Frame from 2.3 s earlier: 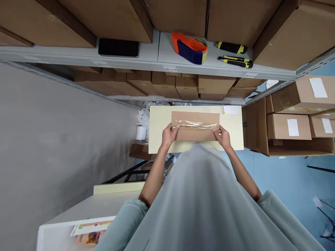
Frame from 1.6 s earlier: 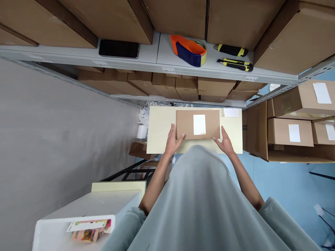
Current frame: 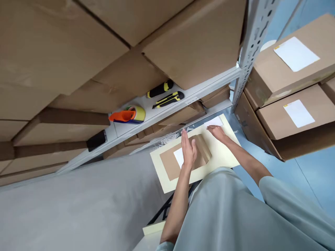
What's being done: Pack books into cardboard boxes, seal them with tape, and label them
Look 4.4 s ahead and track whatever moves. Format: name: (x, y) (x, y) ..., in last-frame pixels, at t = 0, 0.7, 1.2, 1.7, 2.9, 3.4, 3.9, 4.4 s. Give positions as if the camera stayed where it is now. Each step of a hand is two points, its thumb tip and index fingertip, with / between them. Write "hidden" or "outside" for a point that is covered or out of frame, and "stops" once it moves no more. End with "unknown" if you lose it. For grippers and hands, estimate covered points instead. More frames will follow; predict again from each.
white shipping label: (214, 123) (224, 117) (225, 118) hidden (168, 187) (157, 175) (158, 172) (165, 172)
left hand: (193, 141)/(184, 130) (220, 130)/(217, 118) (221, 130)/(219, 119) (225, 127)/(222, 118) (148, 197)/(155, 194) (136, 210)/(151, 196) (147, 208)/(156, 198) (152, 203)/(158, 196)
right hand: (209, 130)/(206, 131) (229, 111)/(228, 110) (236, 112)/(233, 114) unknown

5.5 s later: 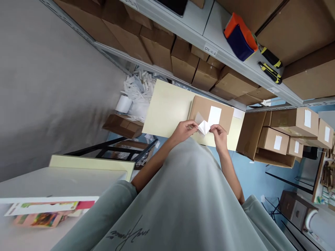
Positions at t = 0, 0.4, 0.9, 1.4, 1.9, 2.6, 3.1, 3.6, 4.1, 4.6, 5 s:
white shipping label: (205, 128) (205, 125) (217, 131) (233, 116) (222, 120) (229, 122) (221, 121) (216, 124) (215, 117) stops
label backing paper: (199, 121) (158, 104) (66, 38) hidden hidden hidden hidden hidden hidden hidden hidden
left hand: (199, 128)/(198, 130) (144, 98)/(145, 101) (122, 67)/(116, 58) (213, 117)/(211, 120) (219, 121)/(213, 122) (223, 124)/(217, 123) (219, 124)/(215, 121) (214, 126)/(210, 126) (209, 117)/(208, 120) stops
right hand: (211, 127)/(210, 130) (217, 132)/(217, 134) (224, 136)/(223, 137) (228, 130)/(226, 130) (220, 135)/(218, 135) (234, 125)/(233, 127) (228, 130)/(224, 131) (224, 132)/(222, 134) (220, 120)/(220, 122) stops

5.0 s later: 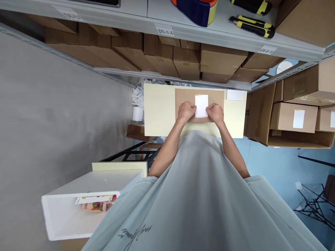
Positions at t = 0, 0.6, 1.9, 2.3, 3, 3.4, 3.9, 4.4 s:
flat brown cardboard box: (199, 105) (199, 105) (199, 105) (199, 105) (198, 108) (199, 106) (253, 131) (307, 153)
white shipping label: (202, 106) (202, 106) (202, 108) (202, 108) (201, 110) (203, 107) (261, 134) (314, 156)
left hand: (194, 107)/(195, 110) (195, 105)/(194, 108) (201, 119)/(196, 98) (202, 107)/(198, 96) (186, 113)/(176, 101) (182, 116)/(180, 114) (228, 144)/(223, 131) (278, 164)/(270, 147)
right hand: (208, 108)/(207, 111) (208, 106)/(208, 111) (202, 117)/(204, 102) (203, 106)/(203, 97) (215, 114)/(218, 104) (223, 119)/(220, 113) (282, 155)/(275, 140) (333, 179)/(329, 166)

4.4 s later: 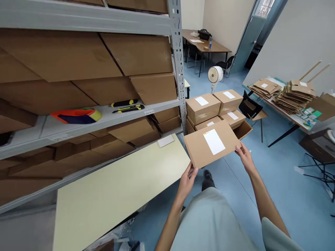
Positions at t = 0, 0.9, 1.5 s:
flat brown cardboard box: (212, 143) (216, 112) (217, 111)
white shipping label: (214, 142) (216, 111) (218, 110)
left hand: (197, 167)/(194, 158) (207, 126)/(203, 126) (201, 133)/(198, 133)
right hand: (237, 146)/(236, 139) (231, 113)/(229, 113) (230, 113)/(228, 110)

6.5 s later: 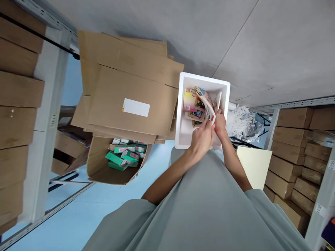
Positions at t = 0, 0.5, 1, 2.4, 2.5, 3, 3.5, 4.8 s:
red and white book: (207, 106) (200, 101) (197, 110) (233, 138) (245, 149) (265, 208) outside (293, 223)
cartoon book with green title: hidden (215, 103) (209, 108) (206, 116) stops
left hand: (213, 127)/(214, 126) (193, 110)/(194, 110) (192, 118)/(192, 118) (221, 164)/(229, 157) (228, 171)/(237, 163) (267, 200)/(258, 188) (285, 248)/(281, 244) (306, 214)/(292, 204)

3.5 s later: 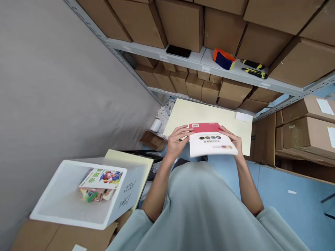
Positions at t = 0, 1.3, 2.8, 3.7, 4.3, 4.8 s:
red and white book: (210, 139) (199, 105) (206, 99) (206, 107) (204, 107) (204, 113)
left hand: (192, 135)/(194, 135) (180, 96)/(186, 102) (201, 106)/(201, 105) (197, 108)/(196, 111) (194, 105)/(194, 104) (199, 106)/(202, 105)
right hand: (220, 137)/(218, 132) (211, 104)/(209, 111) (211, 106)/(215, 104) (217, 108)/(214, 110) (216, 110)/(216, 109) (207, 118)/(206, 121)

